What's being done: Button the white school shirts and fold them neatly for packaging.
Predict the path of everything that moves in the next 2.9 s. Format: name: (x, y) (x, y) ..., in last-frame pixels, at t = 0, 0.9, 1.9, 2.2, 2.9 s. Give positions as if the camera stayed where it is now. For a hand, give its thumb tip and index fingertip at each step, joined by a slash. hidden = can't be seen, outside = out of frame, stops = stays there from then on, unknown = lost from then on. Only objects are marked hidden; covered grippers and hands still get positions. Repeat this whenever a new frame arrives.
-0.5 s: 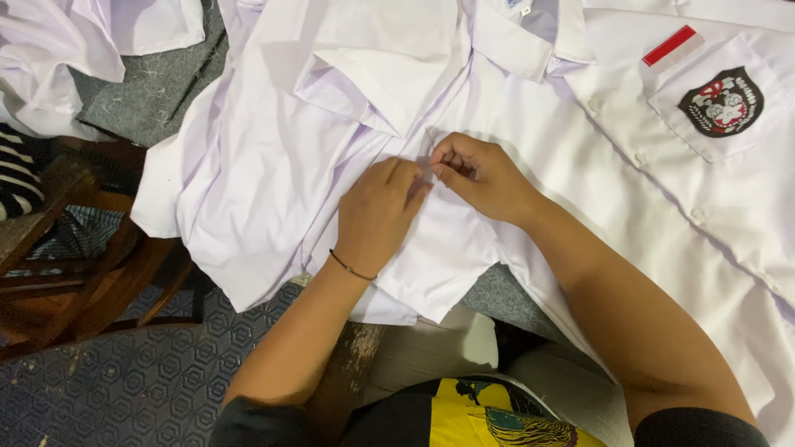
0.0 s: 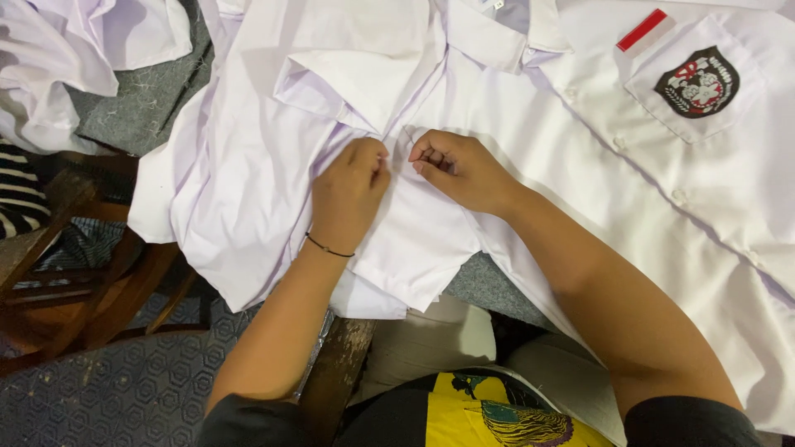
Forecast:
white school shirt with pocket badge: (602, 159) (605, 162) (612, 165) (610, 159) (642, 159)
left hand: (385, 165)/(379, 159) (392, 157)/(374, 137) (457, 250)/(470, 204) (397, 280)/(419, 259) (482, 192)/(484, 150)
right hand: (419, 165)/(415, 162) (424, 163)/(417, 162) (456, 114)/(437, 143) (453, 113)/(435, 140) (513, 242)/(479, 199)

